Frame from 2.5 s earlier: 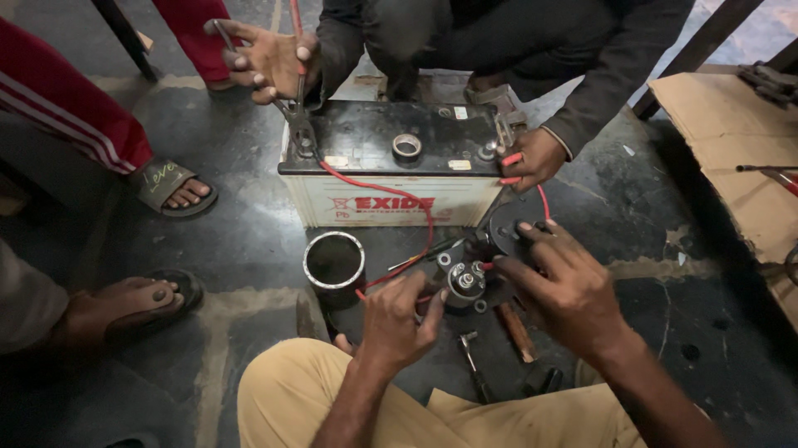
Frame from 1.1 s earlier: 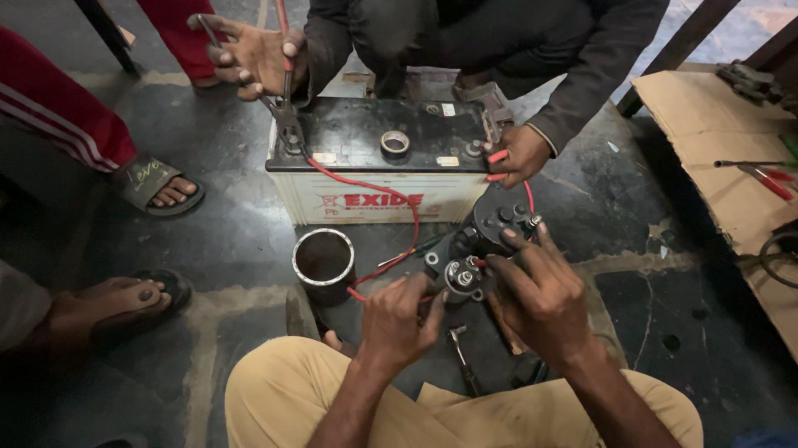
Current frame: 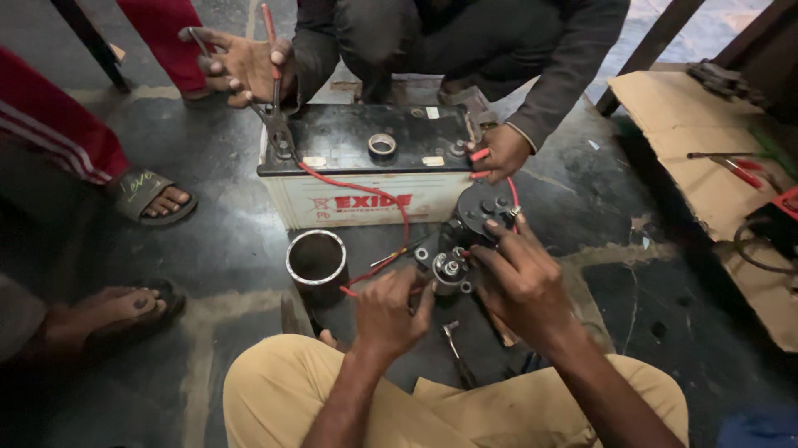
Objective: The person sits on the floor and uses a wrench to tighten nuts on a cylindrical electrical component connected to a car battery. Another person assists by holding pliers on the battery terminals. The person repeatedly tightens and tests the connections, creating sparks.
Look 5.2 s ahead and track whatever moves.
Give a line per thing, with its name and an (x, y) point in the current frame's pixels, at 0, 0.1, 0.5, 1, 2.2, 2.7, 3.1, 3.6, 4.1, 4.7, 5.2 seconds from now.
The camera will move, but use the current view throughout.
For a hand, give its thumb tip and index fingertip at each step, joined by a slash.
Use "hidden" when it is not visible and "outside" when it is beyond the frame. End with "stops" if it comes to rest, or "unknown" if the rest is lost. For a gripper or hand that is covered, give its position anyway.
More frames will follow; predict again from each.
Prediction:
red test cable: (405, 219) (406, 220) (412, 211) (400, 201) (409, 202) (416, 210) (413, 212) (411, 214) stops
red test cable: (515, 197) (517, 198) (531, 224) (516, 237) (502, 271) stops
thin bare copper wire: hidden hidden hidden hidden hidden hidden (549, 225) (512, 268) (464, 325) (473, 331) (497, 312)
left hand: (432, 285)/(420, 283) (431, 285)/(417, 281) (417, 275)/(406, 275) (393, 262)/(380, 266) (435, 342)/(437, 352) (364, 235)/(376, 222) (407, 252)/(418, 251) (435, 279)/(440, 275) (452, 296)/(449, 280) (468, 321)/(456, 272) (480, 310)/(459, 275)
right hand: (478, 271)/(478, 248) (478, 274)/(475, 247) (507, 281)/(510, 257) (526, 305)/(533, 296) (538, 312)/(536, 311) (559, 307)/(563, 302) (509, 272)/(506, 264) (545, 367)/(542, 342) (494, 374)/(489, 344) (512, 361)/(502, 332) (535, 333)/(527, 311)

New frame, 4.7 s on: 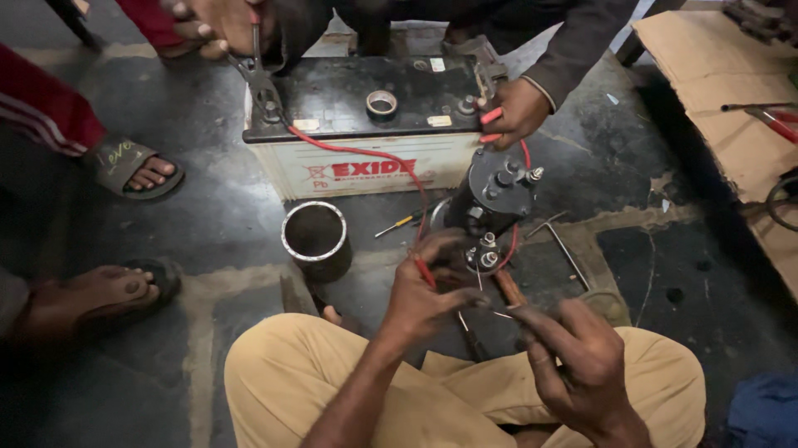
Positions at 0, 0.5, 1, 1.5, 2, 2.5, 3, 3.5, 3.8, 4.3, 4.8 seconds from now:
black starter motor with solenoid: (489, 205) (491, 206) (493, 198) (498, 200) (505, 196) (506, 195) (510, 200) (509, 208) (509, 208) (514, 206) (518, 207)
red test cable: (418, 184) (420, 185) (419, 185) (423, 187) (427, 188) (427, 190) (429, 192) (428, 192) (425, 194) (430, 192) (433, 193)
red test cable: (515, 239) (515, 239) (515, 239) (515, 239) (515, 239) (515, 239) (512, 235) (521, 232) (534, 237) (540, 238) (519, 223)
thin bare copper wire: (486, 306) (512, 284) (521, 274) (537, 275) (534, 278) (532, 279) (539, 275) stops
left hand: (481, 295)/(467, 243) (493, 283)/(470, 245) (517, 273)/(464, 227) (528, 273)/(464, 217) (514, 270)/(473, 227) (513, 273)/(474, 232) (517, 270)/(475, 225) (516, 265)/(474, 222) stops
right hand: (529, 338)/(519, 307) (555, 307)/(546, 284) (546, 288)/(537, 275) (560, 283)/(553, 270) (555, 281)/(567, 254) (556, 279)/(572, 244) (466, 300)/(464, 281) (468, 292)/(455, 271) (508, 347)/(510, 327) (546, 381)/(536, 335) (543, 300)/(536, 287)

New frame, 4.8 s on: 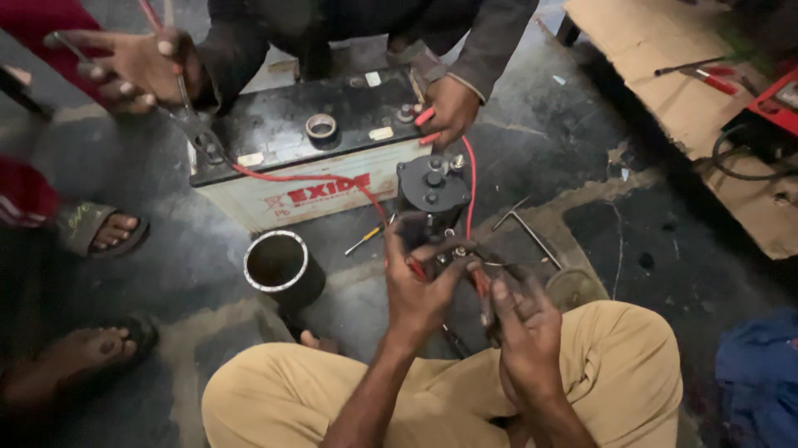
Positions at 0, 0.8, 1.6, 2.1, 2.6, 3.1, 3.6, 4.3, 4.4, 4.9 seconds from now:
red test cable: (377, 204) (373, 206) (366, 208) (360, 206) (363, 211) (359, 212) (358, 214) (367, 209) stops
red test cable: (470, 218) (468, 172) (487, 202) (476, 222) (492, 214) (482, 223) stops
thin bare copper wire: (491, 263) (494, 262) (494, 260) (494, 259) (504, 260) (498, 260) (498, 261) (505, 249) stops
left hand: (472, 261)/(425, 221) (472, 258)/(426, 219) (475, 256)/(431, 215) (478, 256)/(430, 212) (482, 257)/(437, 215) (481, 259)/(436, 213) (481, 258)/(432, 214) (393, 289)/(412, 273) (394, 285)/(414, 264) (426, 284)/(415, 267)
right hand: (502, 289)/(495, 277) (504, 275)/(488, 272) (509, 288)/(484, 255) (516, 270)/(508, 249) (535, 294)/(526, 262) (528, 285)/(528, 263) (520, 288)/(522, 265) (530, 274)/(540, 255) stops

